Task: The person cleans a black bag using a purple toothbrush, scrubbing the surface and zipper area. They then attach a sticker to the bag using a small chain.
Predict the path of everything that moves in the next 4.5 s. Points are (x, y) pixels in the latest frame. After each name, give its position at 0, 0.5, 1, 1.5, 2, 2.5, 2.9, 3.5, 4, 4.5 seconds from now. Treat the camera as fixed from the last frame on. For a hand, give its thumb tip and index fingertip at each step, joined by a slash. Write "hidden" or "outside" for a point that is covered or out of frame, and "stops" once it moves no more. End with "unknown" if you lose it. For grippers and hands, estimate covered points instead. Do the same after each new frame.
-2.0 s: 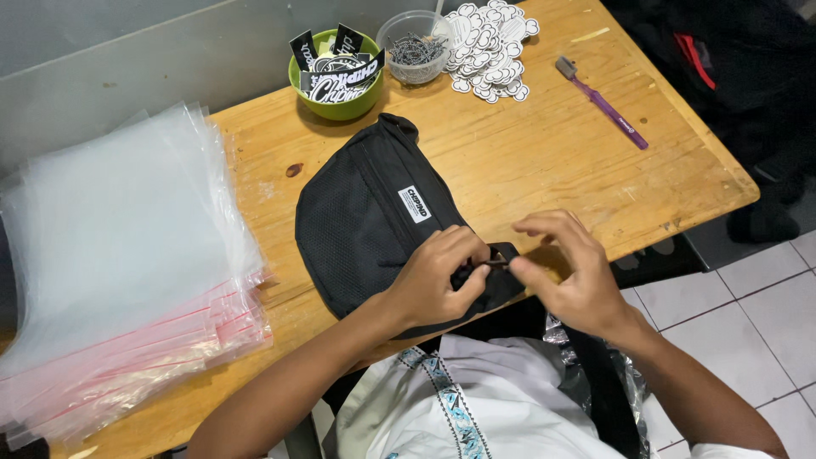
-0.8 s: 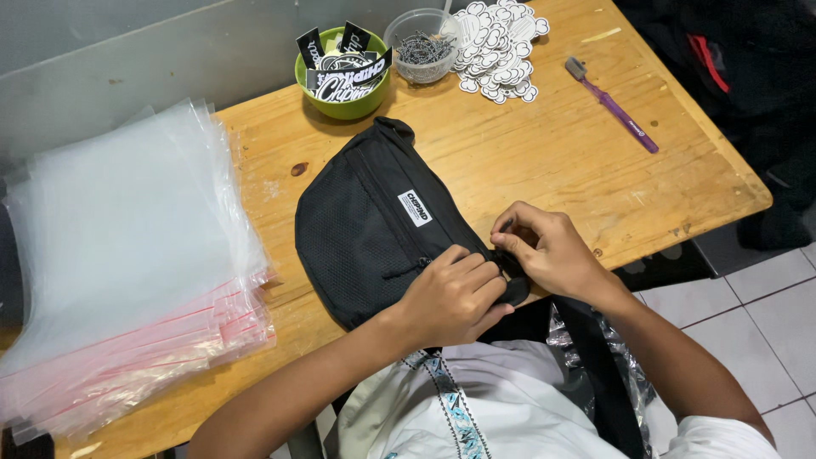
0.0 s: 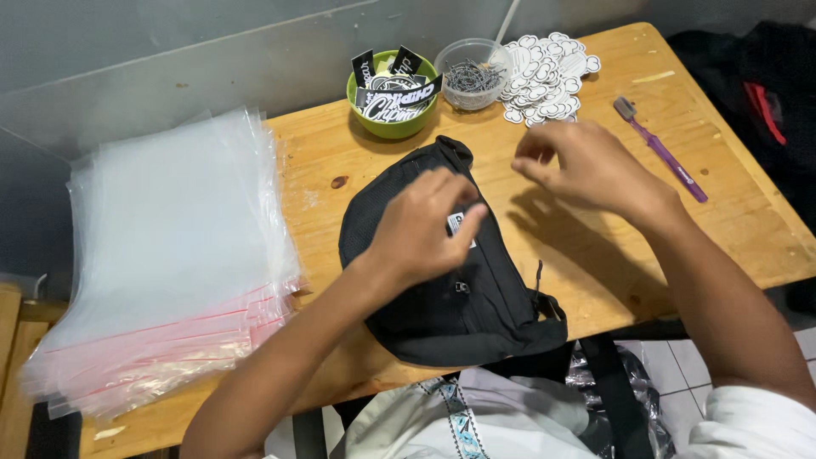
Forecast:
skull-and-crossbones sticker tag: hidden hidden hidden hidden (552, 45) (463, 204) (437, 246) (437, 252) stops
small metal ball chain: hidden hidden (468, 21) (585, 47) (553, 127) (512, 229) (485, 204) (457, 229) stops
left hand: (481, 214)/(472, 202) (439, 109)/(431, 109) (454, 94)/(452, 94) (521, 110)/(522, 77) (510, 114)/(518, 100) (459, 190)/(472, 199) (438, 236)/(443, 233) (452, 249)/(444, 234) stops
right hand: (519, 171)/(525, 165) (462, 74)/(461, 75) (473, 21)/(475, 22) outside (543, 44)/(557, 49) (494, 226)/(500, 226) (472, 174)/(456, 176) (461, 226)/(455, 225) (454, 232)/(449, 235) (455, 231)/(441, 232)

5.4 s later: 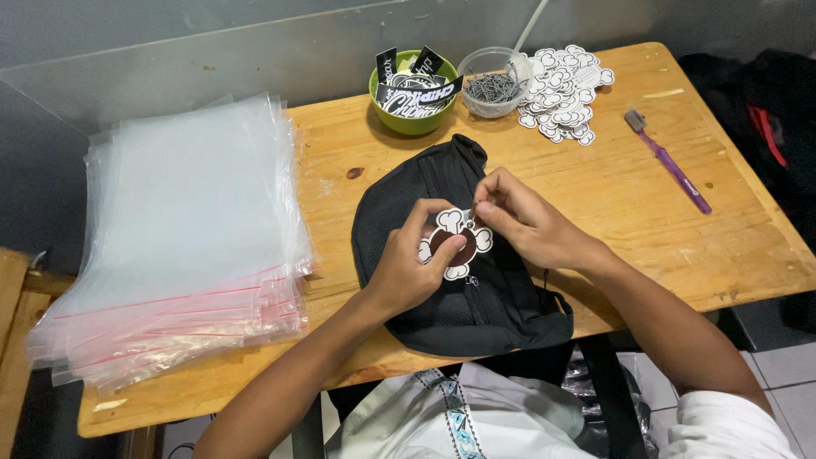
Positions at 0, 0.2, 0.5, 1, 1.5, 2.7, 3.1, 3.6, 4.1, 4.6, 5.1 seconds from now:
skull-and-crossbones sticker tag: (455, 244) (457, 249) (471, 280) (488, 283) (470, 281) stops
small metal ball chain: (472, 217) (492, 224) (523, 265) (518, 285) (537, 284) (548, 292) stops
left hand: (460, 236)/(456, 208) (462, 240)/(470, 211) (482, 271)/(500, 245) (519, 305)/(539, 251) (542, 297)/(542, 270) (545, 295)/(550, 295) (541, 302)/(546, 302) (541, 301)/(540, 304) (543, 303)/(545, 302) (545, 303)/(548, 299) (545, 301)/(543, 295)
right hand: (482, 207)/(476, 205) (508, 207)/(504, 206) (562, 248)/(561, 242) (535, 282)/(535, 275) (547, 276)/(548, 265) (562, 310)/(561, 305) (565, 298)/(564, 295) stops

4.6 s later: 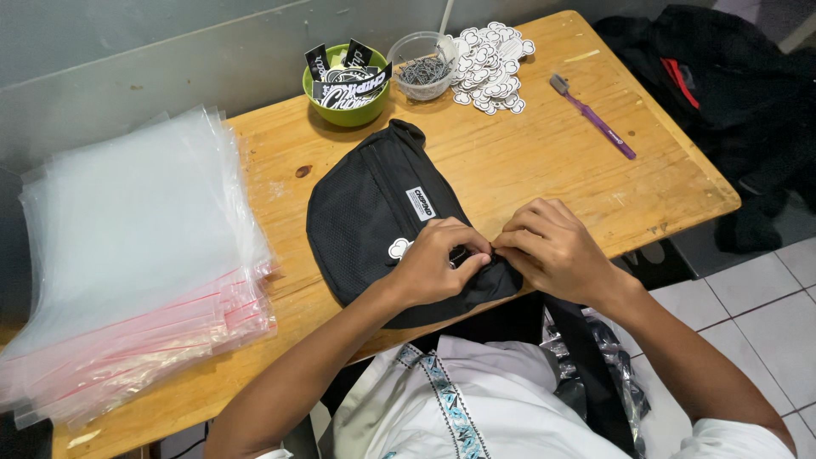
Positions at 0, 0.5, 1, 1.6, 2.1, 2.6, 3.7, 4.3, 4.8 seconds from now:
left hand: (488, 258)/(490, 254) (488, 256)/(486, 251) (489, 255)/(491, 252) (488, 257)/(490, 251) (482, 255)/(494, 244) (485, 256)/(494, 250) (487, 249)/(486, 250) (489, 250)/(487, 250) (478, 230)/(489, 224)
right hand: (499, 245)/(497, 245) (500, 245)/(499, 245) (501, 246)/(498, 247) (499, 246)/(498, 245) (500, 245)/(498, 246) (499, 247)/(498, 247) (502, 254)/(508, 248) (496, 266)/(501, 261) (504, 247)/(509, 249)

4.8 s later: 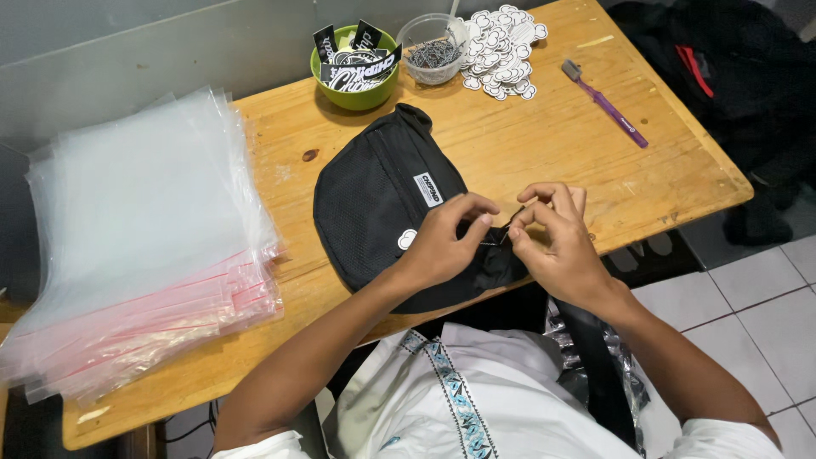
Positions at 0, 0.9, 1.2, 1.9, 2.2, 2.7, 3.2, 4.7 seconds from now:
skull-and-crossbones sticker tag: (430, 246) (433, 248) (443, 247) (444, 248) stops
small metal ball chain: (497, 237) (488, 242) (489, 237) (486, 234) stops
left hand: (489, 215)/(500, 210) (478, 243)/(479, 239) (474, 237)/(474, 235) (471, 235)/(472, 234) (470, 232)/(472, 231) (479, 233)/(483, 233) (480, 235)/(480, 235) (468, 226)/(471, 231)
right hand: (514, 233)/(519, 235) (501, 237)/(495, 233) (507, 243)/(499, 227) (503, 215)/(490, 206) (487, 223)/(491, 218) (483, 227)/(484, 218) (486, 234)/(482, 230) (488, 225)/(485, 226)

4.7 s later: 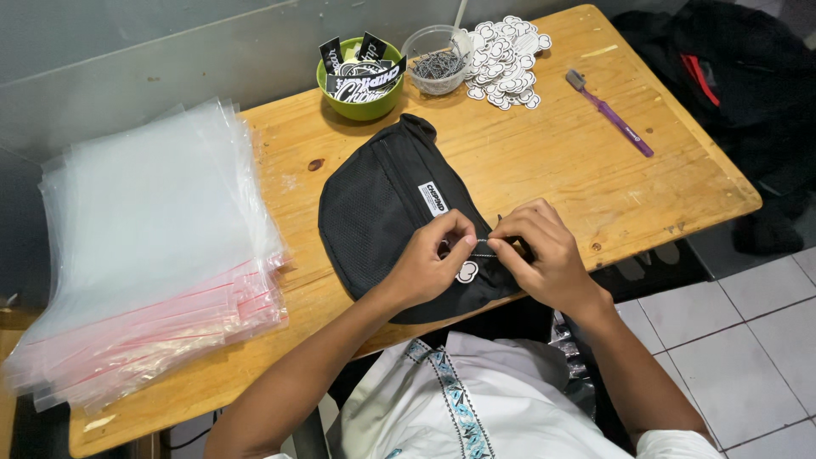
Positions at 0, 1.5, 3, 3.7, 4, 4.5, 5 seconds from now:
left hand: (473, 237)/(476, 242) (474, 241)/(475, 243) (474, 243)/(476, 246) (476, 242)/(477, 248) (475, 240)/(477, 246) (478, 242)/(480, 243) (483, 272)/(485, 235)

